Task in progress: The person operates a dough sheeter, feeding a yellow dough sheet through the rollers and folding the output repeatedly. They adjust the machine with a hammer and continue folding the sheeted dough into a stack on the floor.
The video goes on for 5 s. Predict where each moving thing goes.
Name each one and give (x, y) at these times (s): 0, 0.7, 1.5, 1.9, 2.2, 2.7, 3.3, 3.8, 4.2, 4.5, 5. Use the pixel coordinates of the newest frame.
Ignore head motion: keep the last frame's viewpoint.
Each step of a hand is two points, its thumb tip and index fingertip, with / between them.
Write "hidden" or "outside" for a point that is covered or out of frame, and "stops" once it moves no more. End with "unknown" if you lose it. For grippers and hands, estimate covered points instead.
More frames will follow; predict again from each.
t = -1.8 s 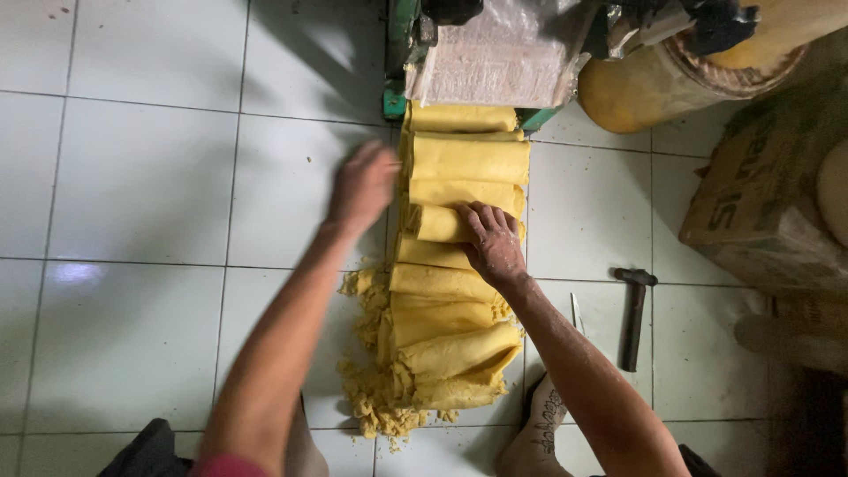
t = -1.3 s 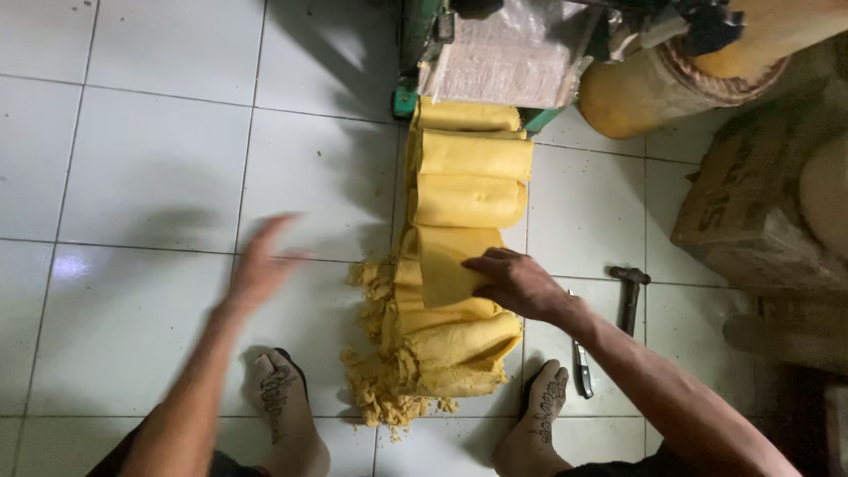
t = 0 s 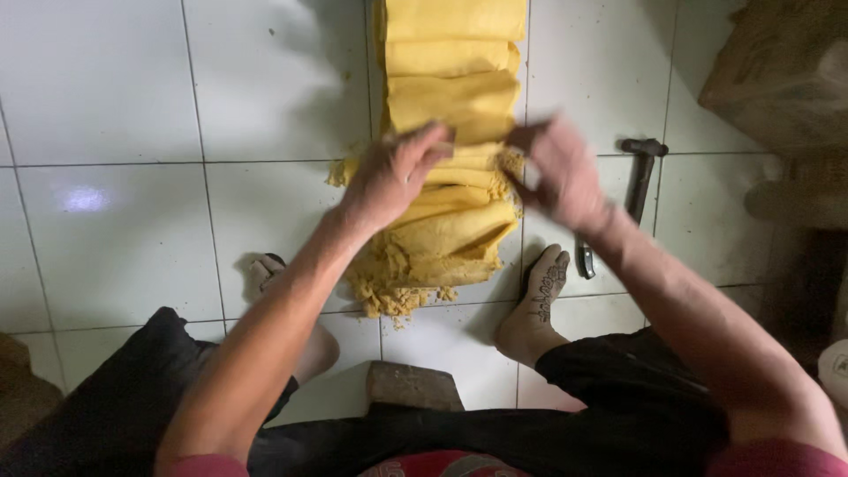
yellow dough sheet: (450, 133) (456, 139) (455, 139) (453, 124) (465, 122) (455, 121) (455, 127) (460, 121) (459, 135) (457, 132) outside
left hand: (448, 148)/(444, 140) (449, 162)/(447, 146) (435, 171)/(432, 150) (458, 129)/(444, 69) outside outside outside unknown
right hand: (496, 177)/(489, 163) (477, 171)/(475, 160) (449, 163)/(456, 139) (444, 176)/(453, 155) (438, 180)/(452, 160) (434, 177)/(446, 158) (433, 178)/(436, 150) (438, 176)/(439, 148) (458, 161)/(463, 156) (477, 179)/(477, 145) outside

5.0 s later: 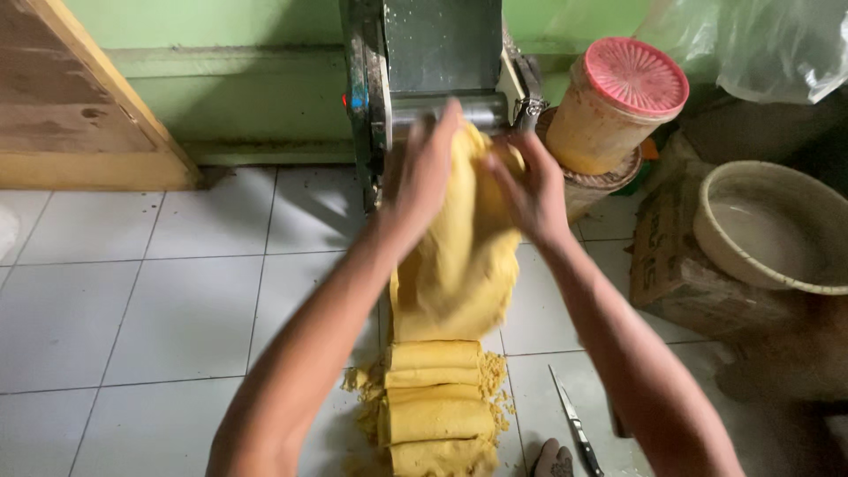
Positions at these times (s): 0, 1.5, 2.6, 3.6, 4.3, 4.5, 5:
yellow dough sheet: (454, 265) (431, 346) (431, 350) (440, 310) (441, 248) (443, 239) (441, 226)
left hand: (443, 141)/(446, 118) (393, 436)/(378, 417) (422, 461)/(395, 440) (442, 390)/(421, 358) (453, 215)/(420, 165) (425, 100)/(434, 73) (433, 63)/(419, 45)
right hand: (487, 172)/(496, 155) (472, 421)/(473, 403) (440, 373)/(438, 369) (463, 412)/(451, 361) (511, 236)/(506, 208) (456, 108)/(454, 96) (456, 71)/(457, 71)

